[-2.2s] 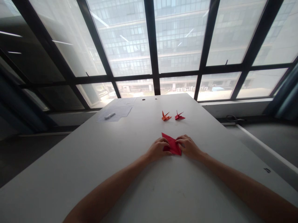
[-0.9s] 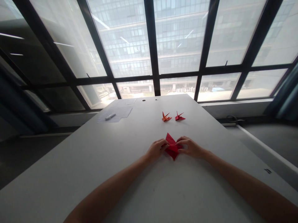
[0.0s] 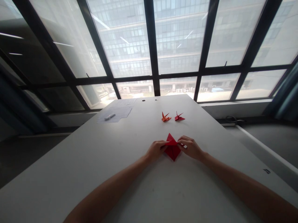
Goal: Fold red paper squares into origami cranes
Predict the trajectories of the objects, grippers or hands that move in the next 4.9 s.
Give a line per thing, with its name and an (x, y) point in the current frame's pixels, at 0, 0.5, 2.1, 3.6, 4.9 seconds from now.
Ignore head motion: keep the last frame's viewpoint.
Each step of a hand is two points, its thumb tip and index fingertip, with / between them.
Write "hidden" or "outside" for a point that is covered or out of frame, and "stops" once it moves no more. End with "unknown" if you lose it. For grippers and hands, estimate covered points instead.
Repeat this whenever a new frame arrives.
left hand: (169, 146)/(173, 144) (169, 144)/(171, 146) (172, 149)/(172, 146) (171, 148)/(174, 146) (172, 152)/(176, 143)

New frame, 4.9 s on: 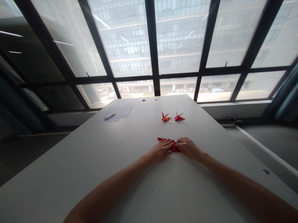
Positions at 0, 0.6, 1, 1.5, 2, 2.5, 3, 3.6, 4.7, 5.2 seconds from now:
left hand: (172, 151)/(176, 143) (168, 147)/(164, 137) (168, 145)/(167, 136) (171, 149)/(169, 139) (167, 146)/(170, 144) (170, 149)/(176, 144) (173, 154)/(175, 141) (170, 148)/(175, 143) (166, 146)/(169, 145) (170, 149)/(173, 142)
right hand: (177, 146)/(176, 150) (170, 156)/(169, 143) (170, 156)/(169, 142) (177, 144)/(177, 138) (178, 143)/(176, 143) (178, 146)/(174, 146) (171, 153)/(169, 141) (176, 144)/(174, 146) (177, 145)/(174, 147) (175, 146)/(175, 148)

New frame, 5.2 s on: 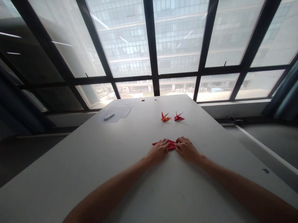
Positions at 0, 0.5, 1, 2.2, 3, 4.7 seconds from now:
partly folded red origami paper: (169, 145) (171, 146) (172, 147) (172, 149) (171, 149) (171, 152)

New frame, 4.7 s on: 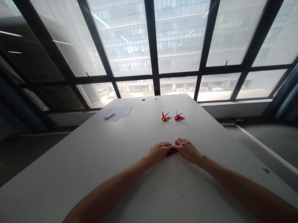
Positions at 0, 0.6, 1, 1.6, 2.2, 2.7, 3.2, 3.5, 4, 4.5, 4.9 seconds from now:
right hand: (178, 148)/(175, 150) (180, 151)/(178, 154) (177, 146)/(177, 149) (178, 146)/(175, 148) (176, 148)/(175, 149) (178, 146)/(176, 147) (175, 149)/(170, 146) (175, 147)/(173, 149) (176, 146)/(174, 145) stops

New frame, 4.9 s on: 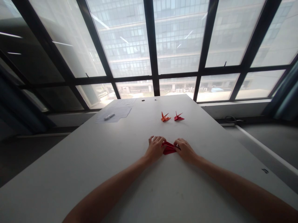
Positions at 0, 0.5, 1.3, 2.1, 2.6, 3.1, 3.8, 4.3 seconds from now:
partly folded red origami paper: (169, 148) (168, 148) (168, 140) (169, 145) (170, 145) (169, 144) (166, 144) (166, 143)
left hand: (166, 145)/(167, 142) (165, 147)/(165, 142) (166, 143)/(168, 143) (170, 150)/(170, 150) (167, 145)/(170, 146) (168, 148)/(174, 146) (172, 152)/(174, 143) (172, 153)/(172, 142)
right hand: (176, 147)/(174, 148) (175, 147)/(173, 146) (175, 143)/(173, 144) (175, 148)/(175, 150) (176, 146)/(176, 148) (179, 145)/(175, 145) (174, 151)/(172, 146) (172, 152)/(170, 142)

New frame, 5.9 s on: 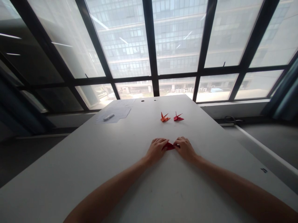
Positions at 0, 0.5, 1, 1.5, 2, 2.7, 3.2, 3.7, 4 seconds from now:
partly folded red origami paper: (169, 146) (169, 147) (167, 145) (165, 144) (165, 144) (165, 144) (167, 145) (169, 146) (170, 131)
left hand: (167, 147)/(170, 141) (167, 148)/(168, 146) (175, 157)/(173, 144) (174, 155)/(171, 142) (174, 156)/(170, 142) (167, 151)/(162, 141) (166, 148)/(168, 142) (167, 145)/(169, 140) (164, 138)/(159, 129)
right hand: (175, 145)/(174, 146) (175, 149)/(173, 150) (174, 149)/(171, 146) (171, 149)/(172, 139) (174, 149)/(180, 140) (171, 151)/(170, 142) (173, 149)/(171, 141) (174, 145)/(172, 147) (175, 138)/(174, 141)

